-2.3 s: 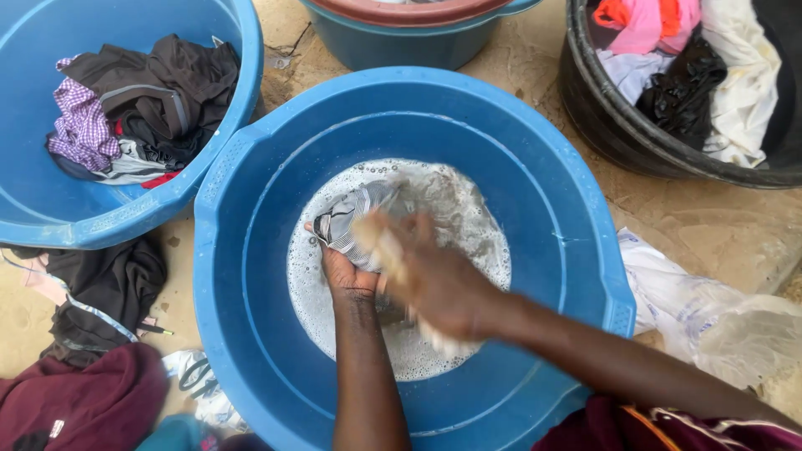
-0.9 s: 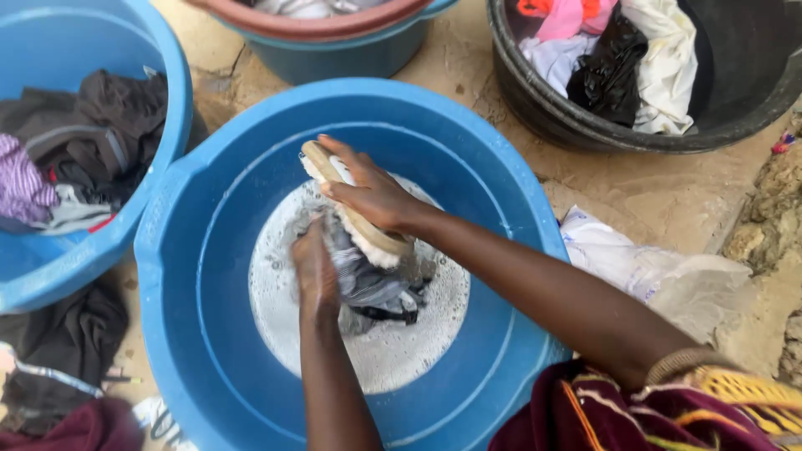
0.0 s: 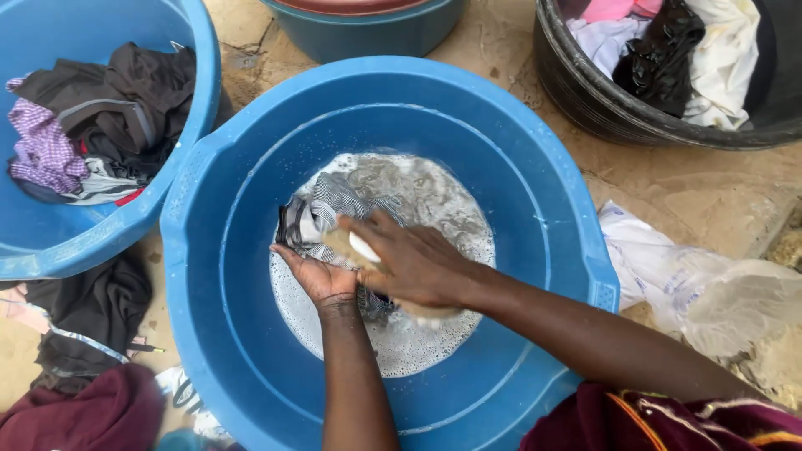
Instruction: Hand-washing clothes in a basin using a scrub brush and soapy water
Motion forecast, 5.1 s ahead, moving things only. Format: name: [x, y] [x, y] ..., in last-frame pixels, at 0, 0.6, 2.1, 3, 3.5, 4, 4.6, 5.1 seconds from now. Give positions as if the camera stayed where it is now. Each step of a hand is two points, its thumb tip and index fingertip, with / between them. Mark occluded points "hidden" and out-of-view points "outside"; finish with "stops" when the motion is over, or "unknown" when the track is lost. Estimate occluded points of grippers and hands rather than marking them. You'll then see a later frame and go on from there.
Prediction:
gray striped garment with black trim: [332, 223] [350, 217] [373, 255] [413, 291] [414, 289] [405, 286] [368, 263] [415, 296]
tan scrub brush with white bristles: [388, 273] [362, 267] [418, 196] [375, 202] [374, 197] [382, 196] [409, 239] [379, 198]
left hand: [281, 244]/[311, 218] [295, 223]/[324, 203] [331, 227]/[335, 212] [355, 227]/[362, 220] [357, 224]/[368, 221] [342, 218]/[358, 221] [300, 218]/[325, 217] [349, 220]/[371, 243]
right hand: [363, 282]/[339, 226] [348, 286]/[313, 248] [392, 198]/[388, 146] [340, 180]/[321, 137] [340, 180]/[313, 141] [348, 171]/[329, 121] [373, 230]/[381, 178] [343, 175]/[335, 127]

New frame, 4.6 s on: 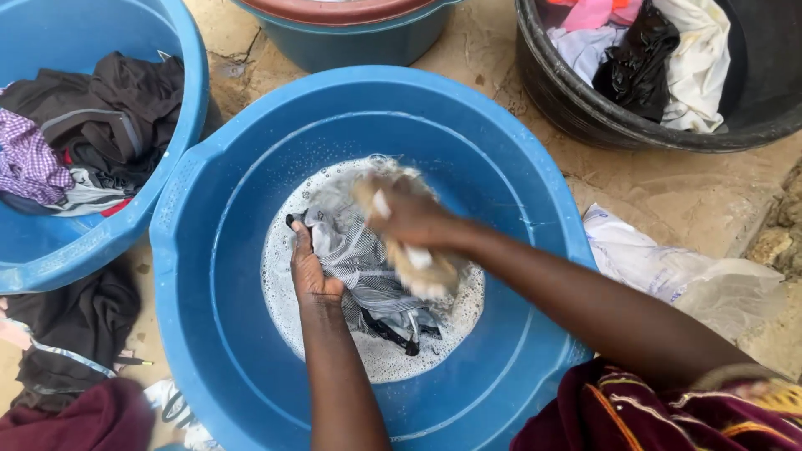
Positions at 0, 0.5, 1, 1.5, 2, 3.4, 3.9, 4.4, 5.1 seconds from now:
gray striped garment with black trim: [363, 266] [409, 299] [398, 291] [382, 275] [371, 277] [383, 285] [386, 279] [378, 287] [378, 271]
tan scrub brush with white bristles: [403, 241] [373, 201] [366, 192] [431, 232] [430, 251] [408, 255] [430, 281] [437, 282] [389, 278]
left hand: [295, 221]/[320, 220] [344, 224]/[365, 246] [316, 216]/[339, 205] [335, 234]/[320, 236] [303, 224]/[322, 243] [327, 238]/[337, 249] [360, 241]/[315, 250] [304, 227]/[325, 219] [323, 219]/[351, 216]
right hand: [368, 231]/[376, 181] [338, 177]/[331, 130] [333, 171]/[327, 118] [404, 232]/[393, 193] [393, 246]/[393, 201] [384, 255]/[364, 209] [399, 281]/[378, 245] [402, 278]/[378, 235] [358, 281]/[325, 242]

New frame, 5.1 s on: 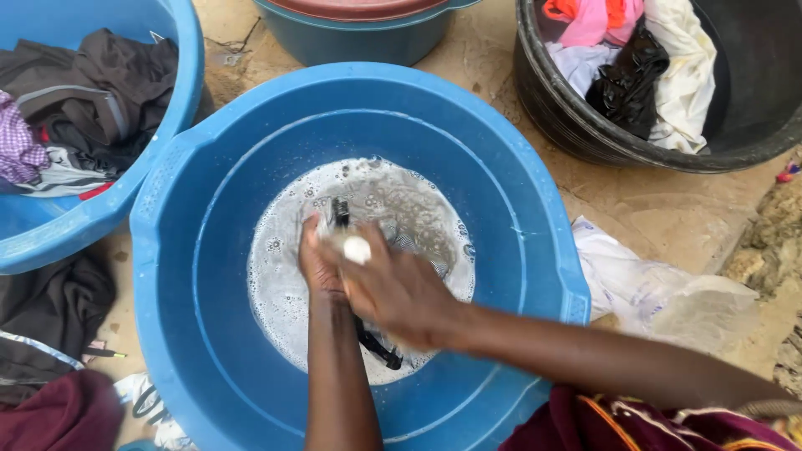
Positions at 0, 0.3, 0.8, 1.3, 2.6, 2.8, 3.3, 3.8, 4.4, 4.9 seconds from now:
gray striped garment with black trim: [363, 269] [398, 289] [393, 308] [388, 331] [390, 328] [374, 245] [364, 264] [314, 238] [306, 239] [320, 243]
tan scrub brush with white bristles: [376, 276] [373, 204] [369, 216] [364, 247] [363, 244] [361, 284] [438, 224] [413, 268] [407, 265] [403, 262]
left hand: [309, 214]/[338, 212] [354, 219]/[377, 228] [361, 225]/[360, 214] [340, 215]/[361, 225] [318, 212]/[334, 214] [312, 206]/[333, 207] [291, 206]/[314, 201] [202, 193]/[233, 183] [199, 188]/[210, 196] [311, 288]/[288, 285]
right hand: [344, 278]/[312, 236] [338, 181]/[315, 147] [338, 196]/[312, 148] [333, 230]/[321, 203] [324, 239]/[301, 196] [329, 300]/[301, 262] [398, 189]/[390, 155] [365, 212]/[349, 210] [372, 165]/[362, 158] [379, 274]/[380, 198]

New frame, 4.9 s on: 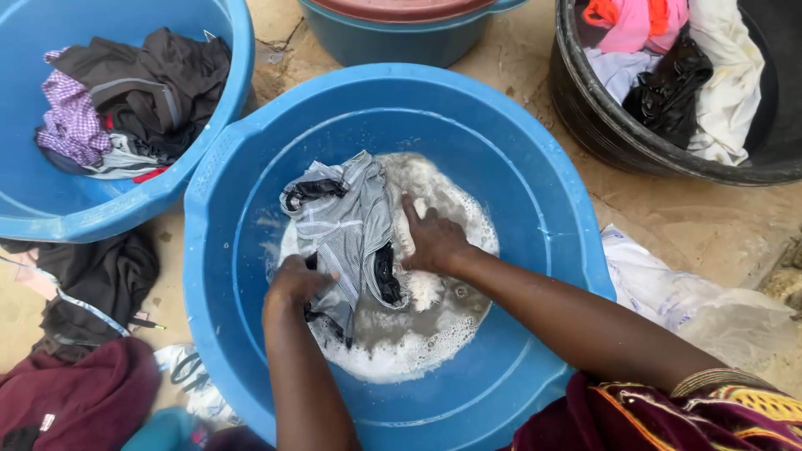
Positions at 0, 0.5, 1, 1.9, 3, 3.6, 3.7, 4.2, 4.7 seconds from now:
gray striped garment with black trim: [345, 236] [357, 230] [356, 226] [338, 208] [367, 234] [367, 238] [357, 238] [330, 227] [373, 204]
tan scrub brush with white bristles: [422, 257] [433, 211] [431, 205] [369, 267] [408, 183] [431, 200] [434, 206] stops
left hand: [334, 277]/[312, 273] [316, 218]/[322, 217] [336, 240]/[331, 251] [292, 228]/[313, 238] [327, 208]/[340, 239] [315, 228]/[314, 241] [308, 226]/[306, 236] [271, 187]/[275, 180] [361, 236]/[357, 262]
right hand: [399, 267]/[404, 195] [421, 215]/[429, 171] [420, 228]/[432, 171] [369, 287]/[348, 221] [391, 178]/[397, 132] [414, 225]/[407, 190] [376, 248]/[375, 211] [359, 219]/[360, 228] [404, 162]/[409, 175]

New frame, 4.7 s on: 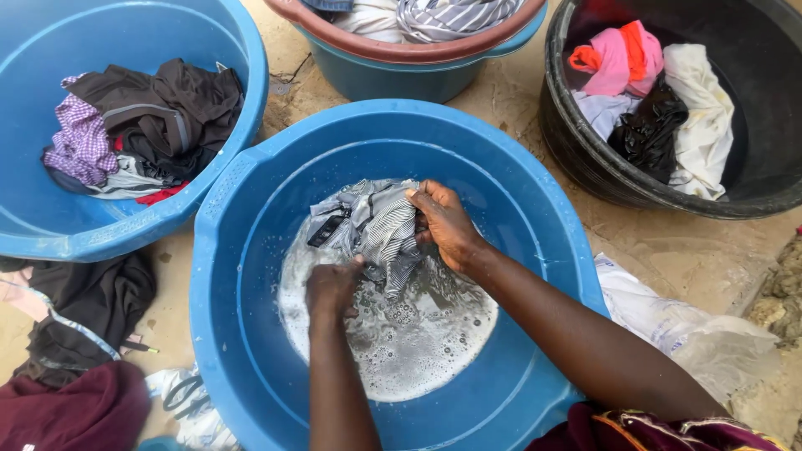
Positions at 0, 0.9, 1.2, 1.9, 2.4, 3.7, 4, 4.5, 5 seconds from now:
gray striped garment with black trim: [376, 232] [351, 245] [363, 243] [359, 244] [350, 249] [350, 250] [362, 251] [356, 251] [352, 250]
tan scrub brush with white bristles: [440, 236] [440, 236] [440, 236] [440, 236] [441, 251] [443, 259] [443, 260] [443, 259] [419, 240]
left hand: [363, 263]/[357, 289] [249, 242]/[256, 248] [305, 231]/[297, 220] [341, 234]/[341, 242] [297, 243]/[312, 255] [290, 248]/[309, 252] [331, 231]/[336, 260] [309, 249]/[331, 262] [285, 245]/[322, 259]
right hand: [408, 193]/[413, 205] [371, 290]/[362, 242] [376, 252]/[380, 238] [368, 266]/[376, 252] [403, 237]/[407, 221] [420, 263]/[408, 214] [419, 262]/[406, 212] [417, 260]/[405, 209] [397, 235]/[398, 189]

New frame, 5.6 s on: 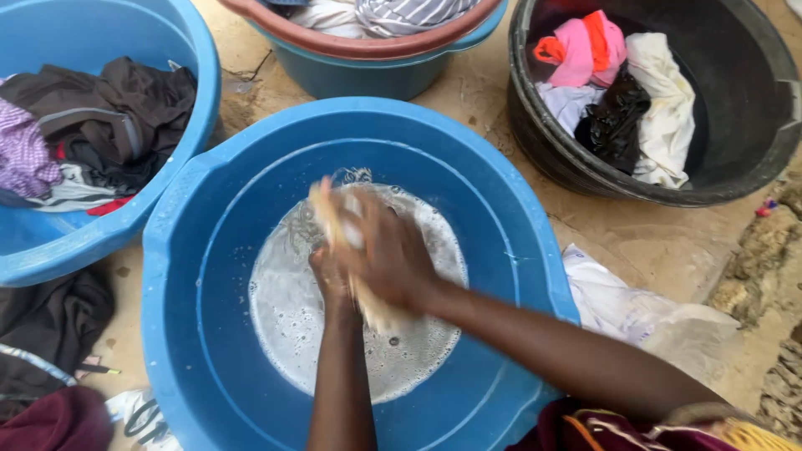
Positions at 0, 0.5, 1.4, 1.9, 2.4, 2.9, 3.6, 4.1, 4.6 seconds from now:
gray striped garment with black trim: [345, 232] [369, 289] [348, 289] [350, 269] [348, 270] [357, 275] [354, 252] [350, 283] [368, 276]
tan scrub brush with white bristles: [353, 253] [354, 217] [344, 250] [410, 238] [418, 255] [420, 254] [348, 339] [390, 242] hidden
left hand: [332, 229]/[351, 250] [337, 230]/[352, 256] [314, 228]/[325, 239] [304, 254]/[299, 268] [311, 262]/[296, 257] [314, 243]/[326, 248] [288, 252]/[306, 258] [295, 230]/[303, 265] [339, 243]/[338, 239]
right hand: [338, 249]/[335, 206] [332, 211]/[320, 166] [333, 243]/[320, 206] [390, 236]/[378, 198] [393, 243]/[383, 207] [396, 242]/[384, 206] [321, 324]/[304, 275] [359, 235]/[351, 190] [364, 227]/[390, 239]

